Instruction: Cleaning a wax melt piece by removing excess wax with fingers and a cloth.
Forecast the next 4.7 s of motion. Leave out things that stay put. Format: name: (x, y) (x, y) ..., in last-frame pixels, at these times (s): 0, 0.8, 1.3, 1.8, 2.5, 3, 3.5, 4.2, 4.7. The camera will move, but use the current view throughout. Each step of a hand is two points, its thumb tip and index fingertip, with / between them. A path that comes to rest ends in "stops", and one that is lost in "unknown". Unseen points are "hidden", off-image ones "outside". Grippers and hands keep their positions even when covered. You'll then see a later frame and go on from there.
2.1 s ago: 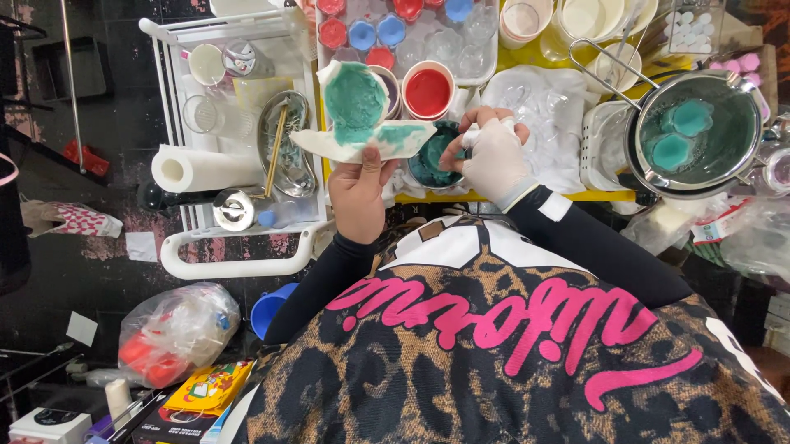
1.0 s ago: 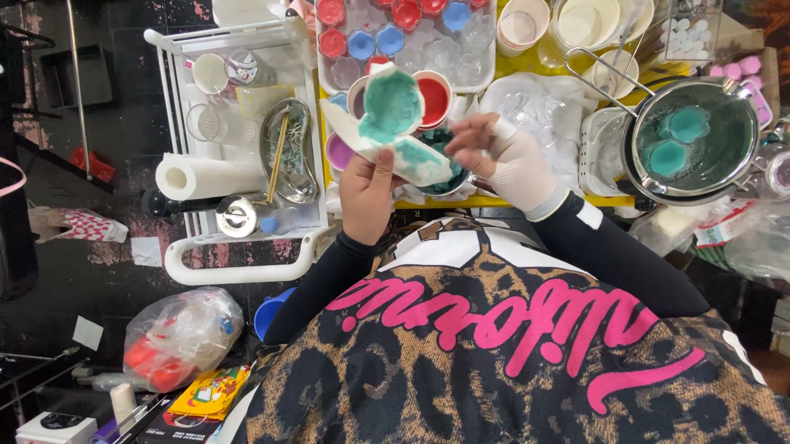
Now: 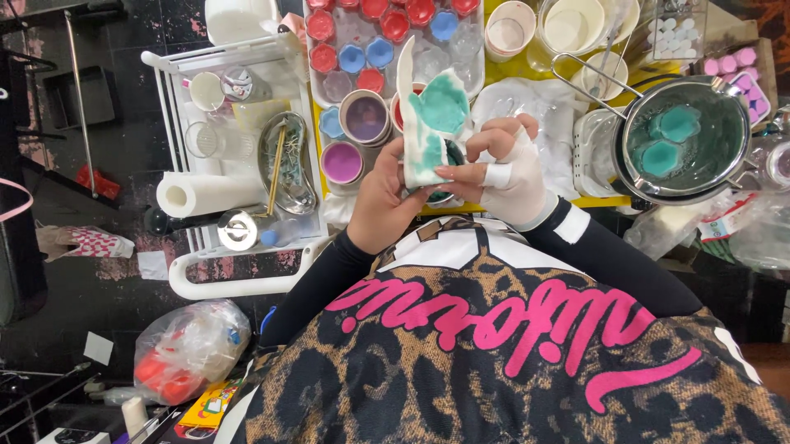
white paper towel stained with teal wax: (430, 126) (423, 127) (437, 133) (408, 121) (388, 86) (375, 84) (392, 92) (417, 115) (417, 115)
left hand: (433, 189)/(419, 135) (443, 180)/(418, 127) (453, 184)/(428, 130) (427, 169)/(396, 117) (392, 148)/(376, 87) (378, 148)/(366, 89) (398, 151)/(402, 116) (434, 160)/(434, 147) (433, 162)/(434, 149)
right hand: (443, 192)/(438, 176) (467, 163)/(457, 150) (477, 163)/(466, 151) (471, 162)/(466, 152) (423, 156)/(426, 146) (401, 133)/(401, 126) (419, 141)/(418, 115) (450, 162)/(447, 141) (454, 163)/(446, 144)

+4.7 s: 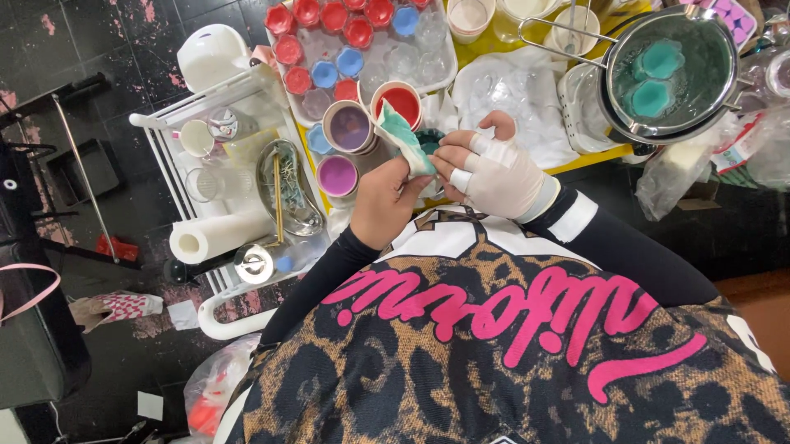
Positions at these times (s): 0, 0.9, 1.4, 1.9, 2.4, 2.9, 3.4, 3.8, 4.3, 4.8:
white paper towel stained with teal wax: (402, 138) (402, 135) (382, 118) (381, 120) (384, 122) (385, 123) (389, 126) (416, 129) (419, 151) (414, 162)
left hand: (428, 179)/(426, 166) (422, 175)/(424, 159) (402, 162)/(402, 140) (402, 164)/(400, 144) (402, 165)/(402, 143) (403, 165)/(403, 143) (408, 171)/(410, 153) (421, 187)/(412, 151) (407, 148)/(387, 111) (398, 131)/(398, 129)
right hand: (448, 176)/(435, 160) (445, 171)/(432, 161) (450, 168)/(443, 160) (445, 175)/(445, 164) (452, 171)/(442, 168) (452, 175)/(447, 169) (443, 158)/(441, 158) (447, 131)/(455, 77) (435, 145)/(427, 112) (426, 157)/(420, 105)

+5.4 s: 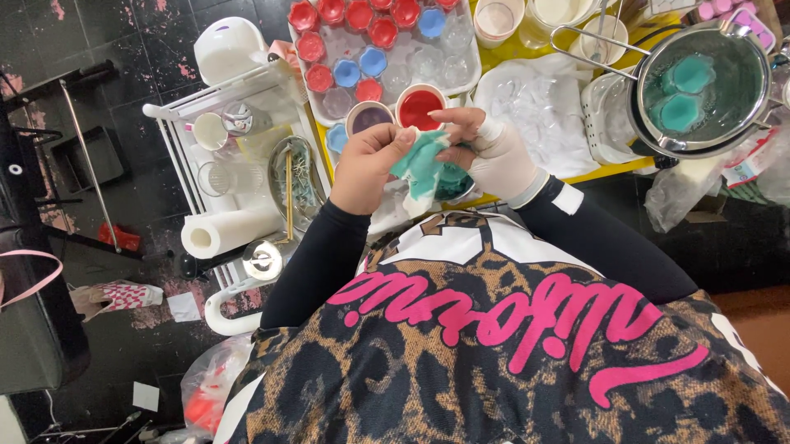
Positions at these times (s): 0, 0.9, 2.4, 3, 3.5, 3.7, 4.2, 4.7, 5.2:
white paper towel stained with teal wax: (421, 163) (444, 164) (472, 128) (437, 152) (435, 152) (436, 151) (389, 119) (402, 120) (411, 122)
left hand: (407, 134)/(414, 144) (406, 142)/(420, 150) (447, 185)/(445, 181) (448, 191)/(449, 187) (449, 192)/(451, 186) (446, 187)/(449, 182) (382, 160)/(383, 161) (396, 168)/(394, 166) (404, 171)/(405, 165)
right hand: (441, 162)/(435, 120) (454, 162)/(446, 96) (461, 185)/(460, 165) (471, 192)/(460, 183) (466, 196)/(460, 185) (481, 185)/(472, 164) (479, 171)/(486, 161) (470, 177)/(464, 166) (465, 182)/(465, 171)

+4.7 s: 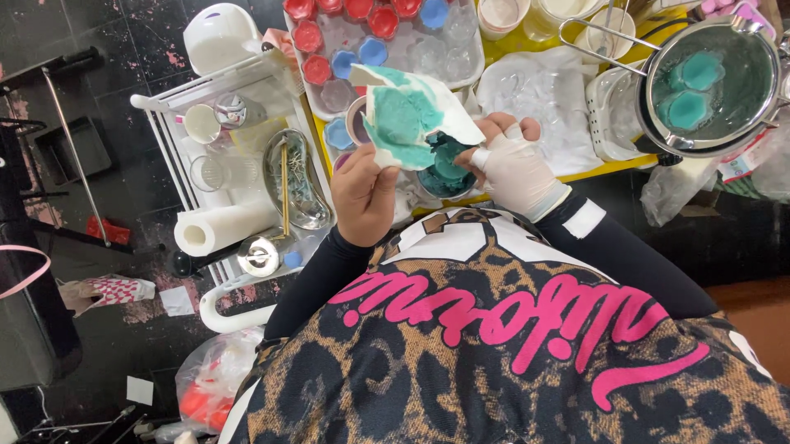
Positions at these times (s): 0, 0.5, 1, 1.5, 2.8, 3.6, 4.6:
white paper towel stained with teal wax: (405, 117) (414, 119) (421, 123) (475, 127) (439, 156) (415, 169) (414, 168)
left hand: (398, 166)/(396, 164) (406, 168)/(407, 163) (412, 170)/(412, 166) (430, 185)/(432, 166) (447, 181)/(451, 161) (445, 187)/(449, 175) (432, 191)/(420, 200)
right hand: (472, 175)/(465, 164) (466, 180)/(467, 169) (460, 164)/(469, 149) (492, 143)/(516, 59) (461, 163)/(464, 129) (453, 187)/(450, 172) (462, 179)/(453, 163)

